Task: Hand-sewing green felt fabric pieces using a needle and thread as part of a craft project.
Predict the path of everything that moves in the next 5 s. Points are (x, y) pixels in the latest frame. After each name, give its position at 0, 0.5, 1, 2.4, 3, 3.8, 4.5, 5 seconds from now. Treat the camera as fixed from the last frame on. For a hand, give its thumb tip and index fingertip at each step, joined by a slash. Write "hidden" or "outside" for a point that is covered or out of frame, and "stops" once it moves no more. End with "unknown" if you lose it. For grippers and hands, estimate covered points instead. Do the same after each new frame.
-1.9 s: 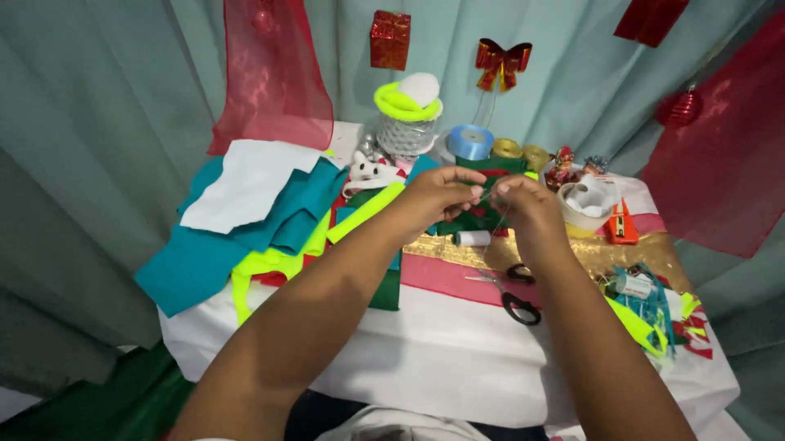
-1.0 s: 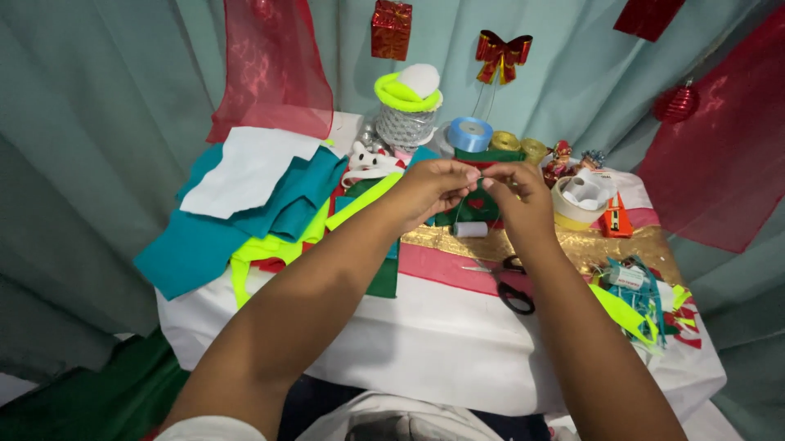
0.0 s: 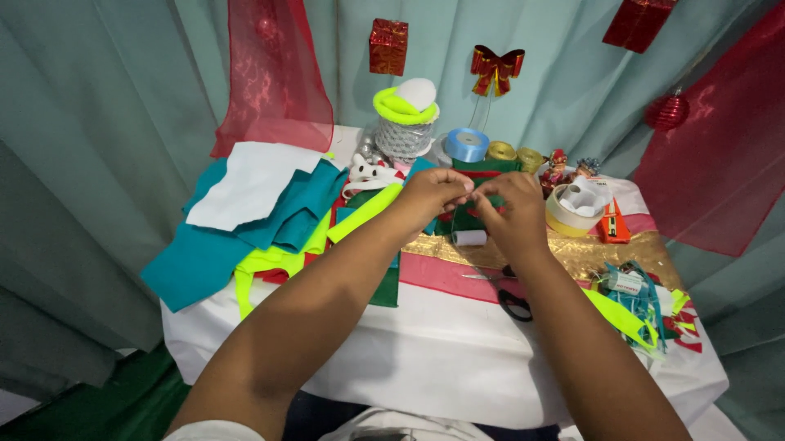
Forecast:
sewing needle: (475, 194) (477, 193) (480, 190) (468, 197) (465, 198) (476, 189) (477, 189) (487, 180)
white sewing thread: (456, 216) (460, 211) (464, 211) (453, 214) (448, 216) (455, 208) (467, 202) (466, 199)
left hand: (468, 188)/(471, 182) (469, 186)/(474, 180) (474, 188)/(479, 181) (462, 193)/(469, 190) (449, 189)/(451, 159) (453, 187)/(458, 163) (473, 194)/(472, 189) (461, 170)/(466, 168)
right hand: (476, 194)/(478, 194) (483, 189)/(480, 190) (482, 191)/(482, 186) (472, 199)/(472, 196) (475, 201)/(466, 187) (480, 187)/(483, 189) (482, 186)/(483, 190) (492, 179)/(493, 180)

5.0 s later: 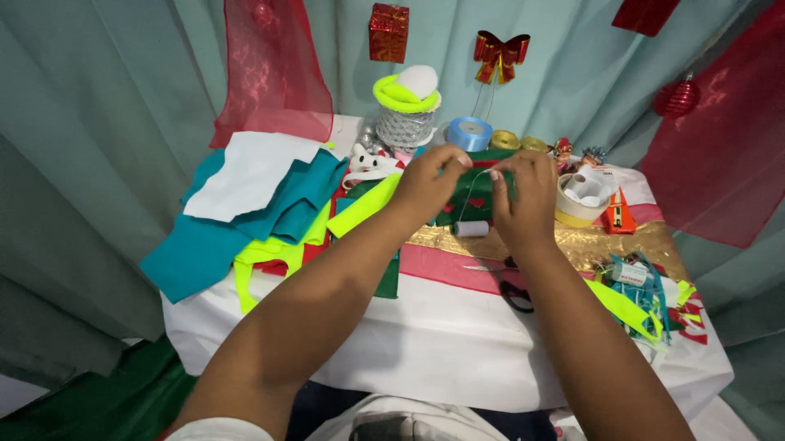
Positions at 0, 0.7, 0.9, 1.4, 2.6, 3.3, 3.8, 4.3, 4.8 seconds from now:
sewing needle: (491, 170) (485, 176) (481, 178) (472, 172) (509, 171) (478, 186) (471, 186) (465, 181) (477, 181)
white sewing thread: (470, 190) (464, 198) (463, 199) (469, 178) (490, 168) (476, 190) (469, 179) (461, 171) (472, 177)
left hand: (464, 160)/(469, 159) (475, 175)/(479, 171) (474, 176)/(477, 172) (465, 168)/(470, 163) (459, 169)/(460, 168) (482, 171)/(483, 186) (467, 160)/(472, 157) (454, 151)/(462, 146) (471, 166)/(476, 159)
right hand: (496, 169)/(497, 171) (489, 172)/(490, 174) (486, 173)/(487, 175) (453, 204)/(453, 198) (512, 172)/(504, 192) (481, 187)/(477, 189) (475, 198)/(470, 196) (469, 193)/(462, 196) (478, 183)/(476, 189)

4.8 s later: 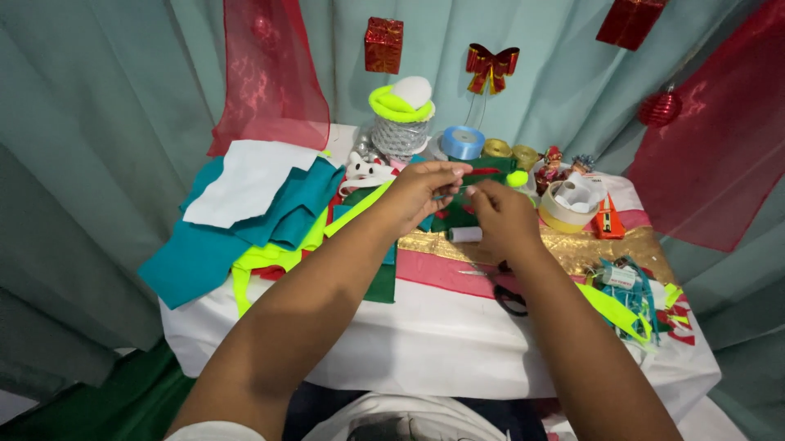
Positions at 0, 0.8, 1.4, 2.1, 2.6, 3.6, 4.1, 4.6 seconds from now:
white sewing thread: (462, 184) (477, 199) (467, 211) (468, 211) (452, 214) stops
left hand: (461, 173)/(466, 166) (475, 195)/(478, 191) (466, 185)/(471, 182) (463, 185)/(466, 181) stops
right hand: (469, 190)/(467, 196) (478, 178)/(477, 175) (471, 191)/(474, 183) (471, 190)/(473, 190) (471, 194)/(466, 192) (470, 196)/(468, 188) (476, 187)/(474, 185) (476, 186)/(476, 186)

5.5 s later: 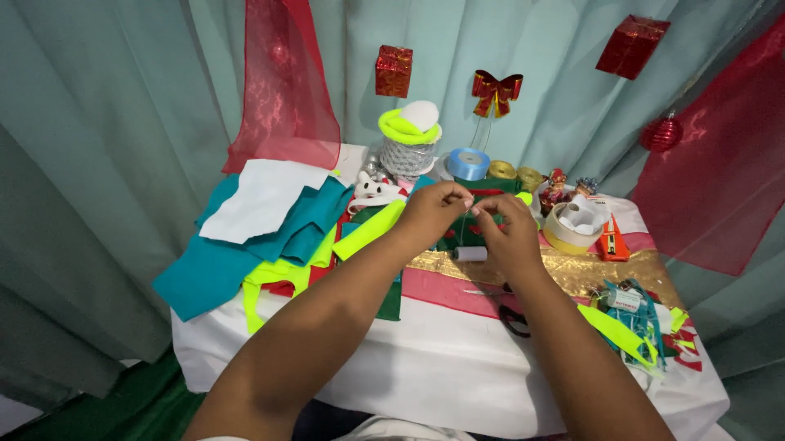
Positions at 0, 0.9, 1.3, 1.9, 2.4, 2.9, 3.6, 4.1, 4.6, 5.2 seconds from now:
left hand: (470, 205)/(472, 198) (473, 198)/(475, 191) (475, 201)/(476, 193) (470, 206)/(477, 189) stops

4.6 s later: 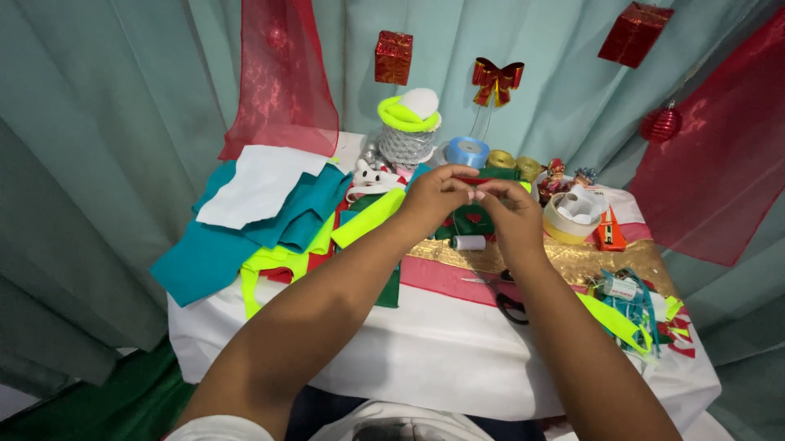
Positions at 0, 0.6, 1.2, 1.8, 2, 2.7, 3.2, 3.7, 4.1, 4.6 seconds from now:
sewing needle: (476, 194) (477, 192) (479, 194) (475, 199) (476, 198) (482, 197) (477, 201) (474, 206) (466, 199) (462, 207)
white sewing thread: (455, 220) (455, 220) (455, 222) (455, 225) (455, 224) (454, 224) (455, 224) (455, 226) (462, 197) (457, 204)
left hand: (473, 198)/(482, 174) (468, 197)/(476, 174) (469, 199)/(478, 176) (469, 202)/(478, 178) (468, 202)/(479, 177) (465, 200)/(475, 177) (471, 206)/(481, 179) (470, 207)/(479, 176) (457, 192)/(462, 171) (454, 185)/(461, 170)
right hand: (472, 195)/(475, 186) (482, 193)/(475, 187) (484, 193)/(478, 191) (477, 200)/(477, 193) (478, 198)/(478, 192) (490, 197)/(481, 184) (480, 197)/(476, 194) (475, 208)/(468, 189) (482, 215)/(468, 216) (475, 212)/(466, 209)

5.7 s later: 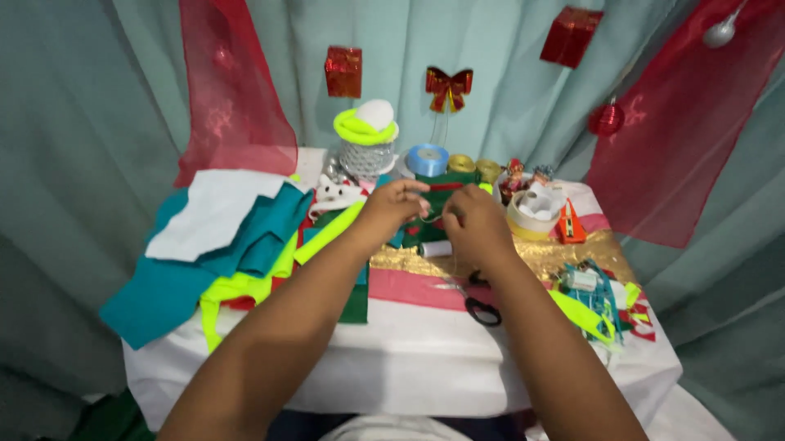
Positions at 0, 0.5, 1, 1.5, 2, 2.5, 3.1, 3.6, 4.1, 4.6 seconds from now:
sewing needle: (439, 217) (435, 220) (440, 220) (439, 218) (450, 204) (462, 195) (436, 209) (436, 210) (433, 217) (446, 204)
white sewing thread: (432, 220) (427, 219) (431, 230) (434, 221) (441, 208) (454, 202) (432, 203) (433, 202) (431, 206) (439, 210)
left hand: (423, 209)/(428, 190) (419, 205)/(424, 187) (431, 216)/(437, 195) (431, 208)/(425, 187) (429, 203)/(429, 187) (439, 206)/(443, 205) (426, 189)/(430, 186) (428, 189)/(434, 183) (428, 191)/(434, 184) (435, 205)/(435, 191)
right hand: (446, 216)/(448, 213) (442, 221)/(444, 220) (444, 221)/(446, 223) (443, 216)/(435, 219) (464, 204)/(456, 201) (465, 193)/(463, 187) (441, 215)/(438, 212) (449, 212)/(438, 213) (440, 220)/(432, 219) (458, 201)/(453, 196)

